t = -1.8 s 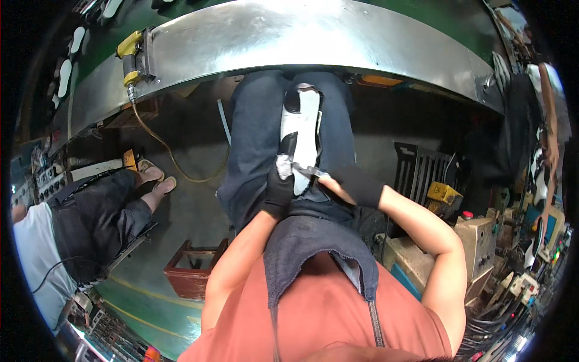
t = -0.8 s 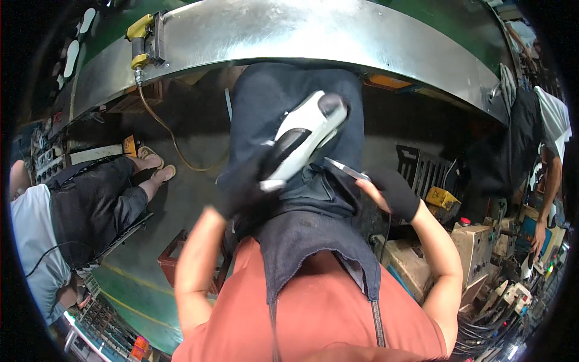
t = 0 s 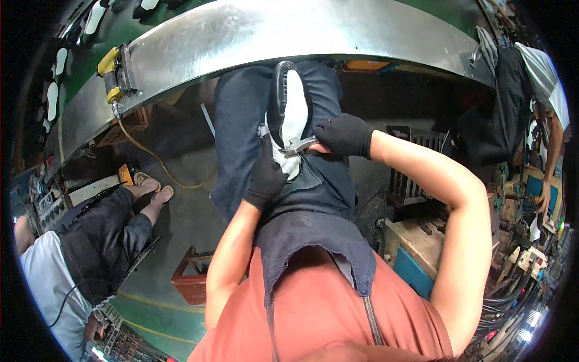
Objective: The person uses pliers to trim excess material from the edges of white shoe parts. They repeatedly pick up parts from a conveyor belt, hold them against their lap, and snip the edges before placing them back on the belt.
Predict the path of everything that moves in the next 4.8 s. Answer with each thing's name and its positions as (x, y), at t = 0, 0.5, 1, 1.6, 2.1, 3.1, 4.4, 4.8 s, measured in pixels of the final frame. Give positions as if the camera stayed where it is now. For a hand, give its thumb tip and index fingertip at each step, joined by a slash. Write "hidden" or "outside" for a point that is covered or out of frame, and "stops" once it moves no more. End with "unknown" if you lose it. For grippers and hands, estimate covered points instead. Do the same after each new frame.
metal pliers: (303, 145) (355, 160) (304, 134) (308, 145) (301, 127) (338, 170) (344, 131) (299, 154)
black and white shoe: (289, 118) (283, 116) (297, 125) (300, 124) (308, 124) (292, 32) outside outside
black and white shoe: hidden hidden hidden hidden hidden outside (231, 145) (280, 145)
left hand: (292, 158)/(270, 133) (278, 132)/(265, 115) (272, 124)/(284, 120) (275, 120)/(280, 112) (305, 140)/(281, 107) (289, 53)/(271, 34) (212, 131)/(204, 107) (282, 105)/(286, 95)
right hand: (313, 153)/(328, 144) (308, 185)/(318, 175) (315, 144)/(331, 144) (321, 160)/(331, 155) (319, 150)/(332, 136) (338, 175)/(330, 195) (349, 147)/(338, 168) (314, 165)/(299, 178)

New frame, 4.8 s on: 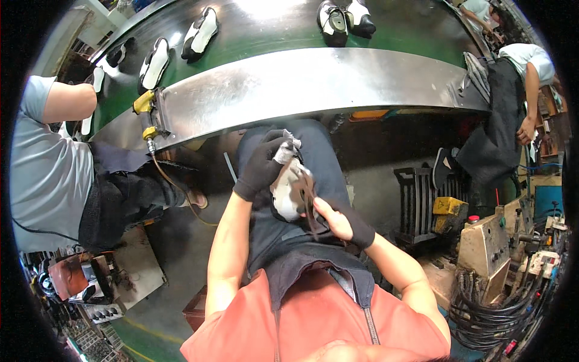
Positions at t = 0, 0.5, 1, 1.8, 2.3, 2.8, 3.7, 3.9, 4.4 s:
metal pliers: (307, 192) (306, 179) (317, 170) (296, 180) (300, 171) (305, 162) (303, 184) (308, 190) (299, 161)
black and white shoe: (291, 184) (292, 179) (296, 177) (290, 176) (306, 231) (296, 185) (295, 178) (297, 180) (292, 184)
left hand: (292, 152)/(296, 144) (290, 144)/(299, 142) (291, 129)/(309, 142) (274, 141)/(301, 151) (314, 252)/(295, 201) (290, 165)/(273, 152) (300, 200)/(285, 178) (300, 206)/(282, 179) (293, 177)/(275, 160)
right hand: (319, 200)/(307, 212) (317, 172)/(296, 191) (325, 165)/(323, 195) (299, 197)/(295, 200) (325, 271)/(313, 256) (313, 151)/(311, 181) (313, 194)/(321, 197) (316, 198)/(321, 204) (316, 172)/(332, 169)

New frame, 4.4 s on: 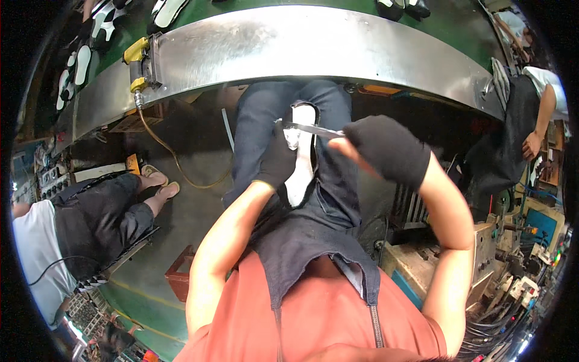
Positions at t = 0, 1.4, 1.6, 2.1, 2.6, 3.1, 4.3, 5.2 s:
metal pliers: (317, 131) (374, 179) (375, 171) (317, 174) (329, 170) (329, 169) (357, 167) (345, 164)
black and white shoe: (300, 154) (249, 160) (278, 157) (324, 145) (318, 134) (319, 142) (348, 154) (349, 162)
left hand: (302, 144)/(284, 122) (268, 189)/(260, 146) (311, 137)/(295, 104) (313, 185)/(295, 155) (298, 154)/(281, 134) (290, 145)/(293, 129) (324, 137)/(315, 122) (328, 172)/(319, 130)
right hand: (336, 149)/(352, 148) (377, 195)/(379, 202) (378, 191)/(373, 204) (332, 182)/(346, 178) (341, 179)/(353, 177) (342, 182)/(348, 182) (371, 183)/(379, 185) (349, 185)/(363, 180)

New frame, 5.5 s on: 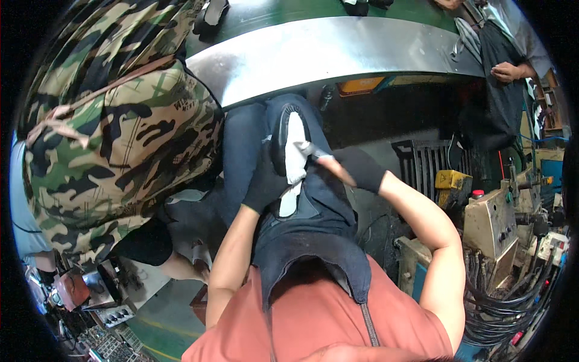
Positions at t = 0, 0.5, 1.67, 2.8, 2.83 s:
metal pliers: (313, 150) (330, 173) (313, 153) (283, 139) (284, 139)
black and white shoe: (291, 158) (299, 82) outside (156, 39) (156, 39)
left hand: (302, 175)/(277, 139) (292, 89)/(291, 80) (216, 14)/(214, 14) (216, 99)/(257, 105) (214, 101)/(258, 106)
right hand: (319, 165)/(329, 164) (335, 177)/(321, 196) (318, 158)/(311, 175) (291, 137)/(280, 150) (290, 136)/(280, 153)

